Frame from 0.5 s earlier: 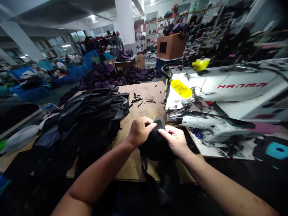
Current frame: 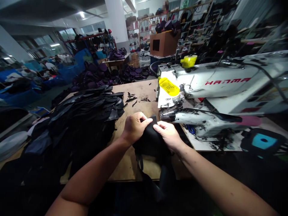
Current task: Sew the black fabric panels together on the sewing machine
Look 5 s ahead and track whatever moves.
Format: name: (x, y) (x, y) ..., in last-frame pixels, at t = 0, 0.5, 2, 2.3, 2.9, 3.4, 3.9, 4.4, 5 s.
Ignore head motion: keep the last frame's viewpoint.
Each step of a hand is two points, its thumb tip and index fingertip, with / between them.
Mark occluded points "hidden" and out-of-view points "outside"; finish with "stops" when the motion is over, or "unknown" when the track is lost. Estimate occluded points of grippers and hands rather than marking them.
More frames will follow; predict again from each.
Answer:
black fabric panel with long side strip: (151, 143) (150, 142) (154, 136) (148, 124) (150, 126) (150, 119) (150, 116) (151, 124) (158, 133)
left hand: (150, 119)/(146, 123) (151, 118)/(147, 122) (157, 109)/(158, 110) (167, 135)/(167, 122) (153, 137)/(158, 135) (162, 125)/(162, 126) (157, 121)/(158, 119) stops
right hand: (153, 126)/(152, 127) (155, 126)/(156, 131) (161, 116)/(163, 122) (163, 120)/(164, 124) (168, 142)/(168, 147) (167, 129)/(166, 132) (165, 123)/(164, 125) (168, 124)/(171, 129) (167, 122)/(168, 124)

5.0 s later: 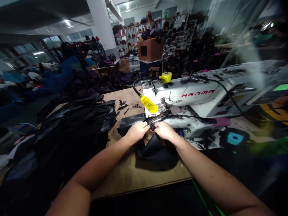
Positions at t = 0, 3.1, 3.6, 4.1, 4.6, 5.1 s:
black fabric panel with long side strip: (148, 141) (133, 129) (132, 128) (132, 126) (130, 124) (130, 124)
left hand: (148, 129)/(149, 128) (152, 134)/(152, 133) (153, 132)/(152, 132) (153, 134)/(151, 134) (149, 126)/(150, 127) (148, 126)/(148, 126)

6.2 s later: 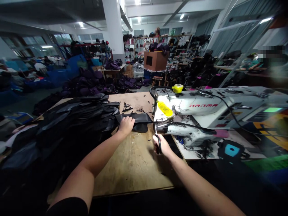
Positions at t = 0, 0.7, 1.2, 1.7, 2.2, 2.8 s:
black fabric panel with long side strip: (136, 122) (131, 129) (126, 138) (126, 138) (126, 138) (126, 133)
rounded black fabric panel: hidden hidden (220, 185) (185, 178) (138, 169) (140, 168)
black-handled scissors: (158, 140) (157, 158) (158, 161) stops
left hand: (133, 122)/(133, 123) (118, 109)/(118, 108) (121, 138)/(113, 124) (145, 181)/(146, 170) (135, 155)/(138, 153) (116, 127)/(118, 126)
right hand: (153, 138)/(153, 137) (160, 158)/(158, 154) (232, 186)/(235, 184) unknown

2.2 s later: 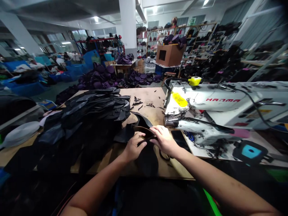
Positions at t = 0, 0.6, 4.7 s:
black fabric panel with long side strip: (133, 127) (137, 124) (136, 144)
rounded black fabric panel: (147, 155) (149, 153) (91, 103)
left hand: (145, 142)/(147, 142) (129, 116)/(130, 115) (74, 87)/(74, 94)
right hand: (152, 140)/(150, 133) (147, 142)/(147, 144) (174, 159)/(176, 163)

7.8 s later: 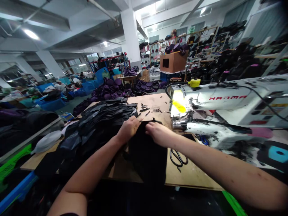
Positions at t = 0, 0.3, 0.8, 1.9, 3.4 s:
black fabric panel with long side strip: (130, 144) (135, 129) (127, 142) (141, 149) (149, 125)
rounded black fabric panel: (149, 153) (150, 159) (150, 146) (164, 148) (161, 131)
left hand: (141, 123)/(143, 119) (143, 126)/(137, 127) (134, 120)/(132, 122) (155, 125)/(155, 126) (167, 111)/(168, 112)
right hand: (146, 132)/(148, 133) (146, 139)/(146, 141) (148, 122)/(152, 125) (167, 123)/(170, 125) (175, 126)/(176, 131)

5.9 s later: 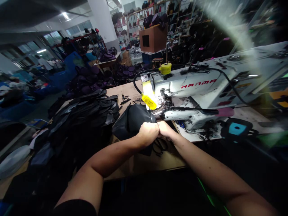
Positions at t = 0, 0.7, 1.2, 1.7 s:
black fabric panel with long side strip: (130, 123) (130, 121) (132, 121) (128, 118)
left hand: (155, 129)/(153, 130) (147, 122)/(147, 125) (152, 133)/(150, 133) (152, 122)/(152, 122)

